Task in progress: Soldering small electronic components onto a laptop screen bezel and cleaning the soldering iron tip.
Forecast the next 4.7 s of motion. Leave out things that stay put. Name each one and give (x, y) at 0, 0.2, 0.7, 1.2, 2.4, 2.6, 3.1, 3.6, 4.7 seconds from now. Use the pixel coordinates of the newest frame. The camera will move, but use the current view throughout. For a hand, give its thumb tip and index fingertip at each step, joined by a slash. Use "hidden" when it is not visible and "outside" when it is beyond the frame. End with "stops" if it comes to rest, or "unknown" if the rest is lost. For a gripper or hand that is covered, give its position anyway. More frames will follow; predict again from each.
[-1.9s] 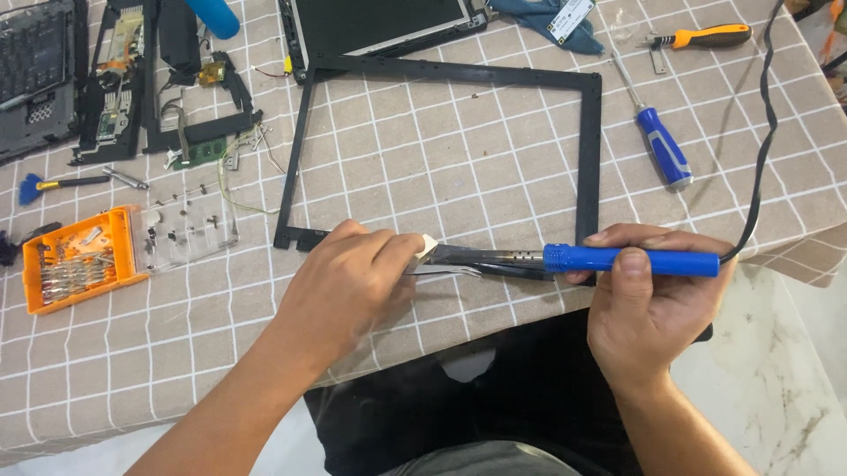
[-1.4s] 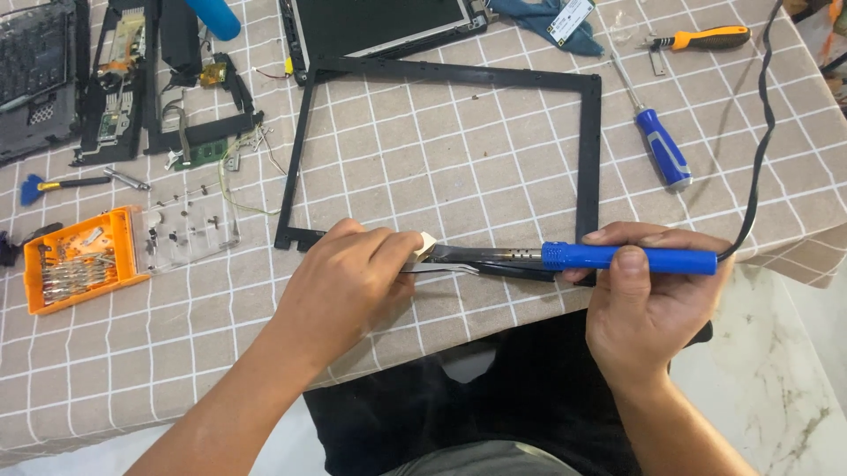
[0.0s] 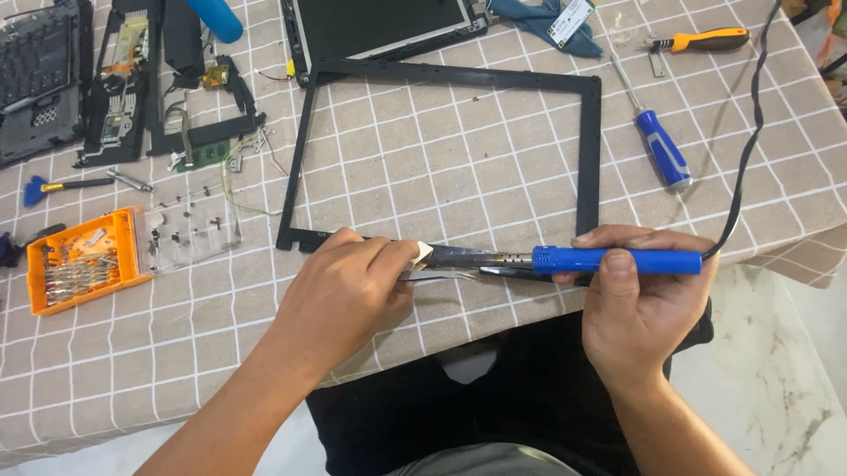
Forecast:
left hand: (392, 270)/(411, 255) (391, 272)/(410, 257) (389, 269)/(410, 259) (393, 269)/(411, 258) (406, 282)/(420, 258) (408, 282)/(421, 255) (401, 277)/(421, 257) stops

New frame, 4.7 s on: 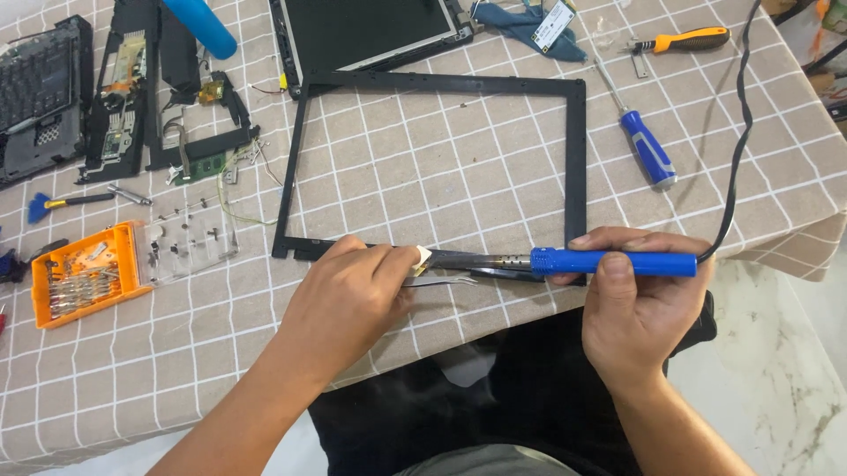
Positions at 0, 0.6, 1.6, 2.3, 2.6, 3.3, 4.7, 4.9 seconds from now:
blue soldering iron: (557, 262) (558, 262) (537, 235) (533, 155) (555, 132) outside outside outside
curved metal tweezers: (417, 280) (417, 282) (339, 262) (325, 271) (316, 261) (350, 155) outside outside
small box of rosin flux: (420, 258) (421, 258) (373, 252) (366, 247) (358, 239) (383, 184) stops
left hand: (395, 277)/(412, 261) (401, 281)/(412, 261) (369, 267)/(358, 244) (337, 254)/(334, 230) (329, 265)/(327, 226) (377, 164)/(366, 133) outside outside
right hand: (614, 254)/(642, 245) (617, 252)/(645, 243) (625, 228)/(649, 226) (653, 125)/(638, 157) (685, 119)/(660, 130) outside outside outside

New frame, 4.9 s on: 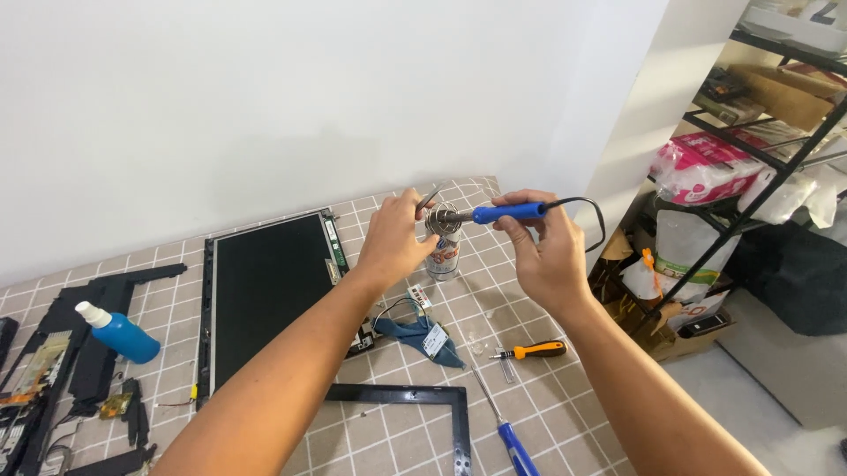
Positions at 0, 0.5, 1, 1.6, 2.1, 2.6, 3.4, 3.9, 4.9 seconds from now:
blue soldering iron: (476, 216) (505, 226) (487, 231) (475, 226) (469, 227) (456, 261) stops
curved metal tweezers: (422, 202) (432, 207) (437, 209) (445, 214) (435, 217) (337, 283) outside outside outside
left hand: (435, 242)/(426, 212) (437, 236)/(430, 221) (435, 238)/(430, 220) (441, 242)/(436, 228) (438, 242)/(428, 228) (359, 310)/(336, 317) outside outside outside
right hand: (503, 215)/(509, 203) (550, 225)/(556, 226) (528, 241)/(529, 237) (516, 233)/(515, 235) (516, 224)/(514, 217) (518, 232)/(519, 243) outside outside outside

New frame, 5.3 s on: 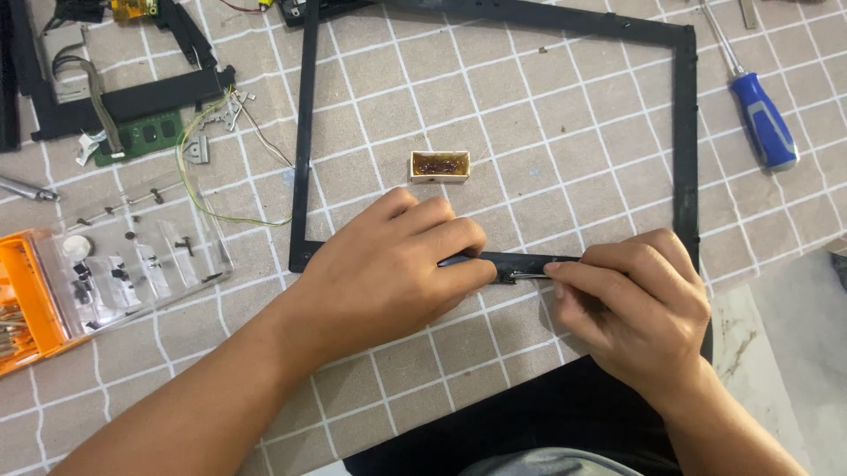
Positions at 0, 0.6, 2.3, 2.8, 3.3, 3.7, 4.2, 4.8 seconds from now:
curved metal tweezers: (543, 276) (599, 283) hidden hidden hidden hidden hidden hidden
black laptop screen bezel: (495, 143) (493, 140) outside outside outside outside outside outside
right hand: (566, 262)/(553, 272) (614, 283)/(612, 274) unknown

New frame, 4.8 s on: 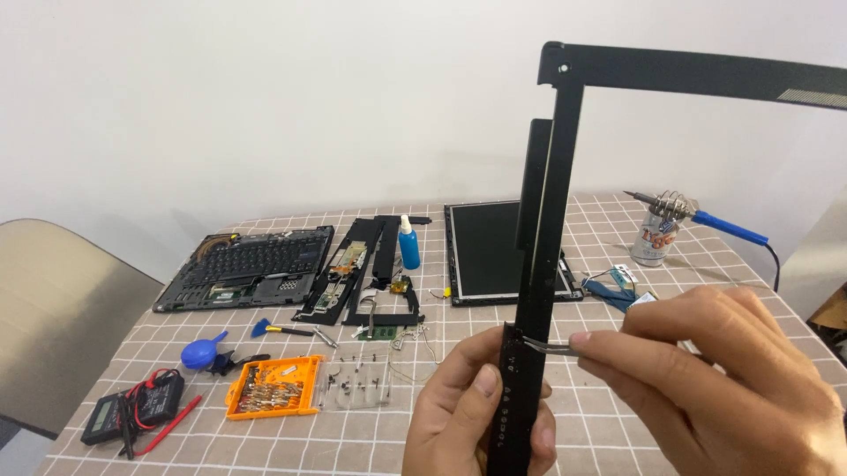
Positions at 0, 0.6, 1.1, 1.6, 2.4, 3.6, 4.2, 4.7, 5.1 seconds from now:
curved metal tweezers: (569, 350) (637, 376) (636, 435) hidden hidden (570, 405) (546, 378) (677, 335) (643, 337)
small box of rosin flux: (507, 379) (507, 379) (507, 379) (507, 379) (507, 379) (507, 379) (514, 379) (649, 324) (649, 334)
black laptop screen bezel: (695, 284) (645, 436) (588, 464) (584, 373) (433, 309) (374, 352) (344, 352) (416, 368) (480, 412)
left hand: (493, 369)/(512, 331) (515, 390)/(533, 373) (516, 404)/(538, 403) (486, 384)/(513, 361) (456, 418)/(461, 374) (412, 439)/(425, 406) (384, 441)/(397, 410) (460, 463)/(465, 427) outside/(518, 474)
right hand: (580, 351)/(583, 338) (637, 383)/(634, 372) (638, 440)/(635, 428) outside/(818, 469) (590, 385)/(580, 394) (567, 417)/(560, 403) (532, 398)/(522, 369) (655, 338)/(670, 328) (651, 354)/(657, 330)

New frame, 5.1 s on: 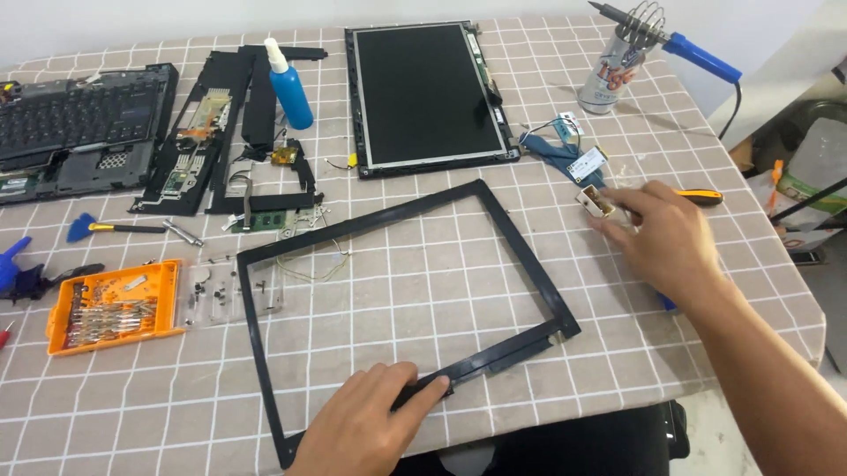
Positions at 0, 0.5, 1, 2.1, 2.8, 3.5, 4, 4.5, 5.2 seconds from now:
curved metal tweezers: (584, 204) (538, 210) (527, 217) hidden (495, 376) (485, 375) (503, 376) stops
black laptop screen bezel: (397, 311) (350, 303) (365, 292) (448, 300) (456, 300) stops
left hand: (411, 406)/(440, 374) (405, 428)/(414, 385) (387, 402)/(401, 398) (448, 390)/(449, 397) (449, 399)/(468, 388) stops
right hand: (591, 224)/(601, 195) (524, 217)/(527, 212) (519, 222)/(515, 215) (580, 241)/(573, 233) (506, 375)/(505, 367) (504, 372)/(501, 373) (515, 370)/(518, 371) (513, 377)/(512, 380) (513, 375)/(514, 381)

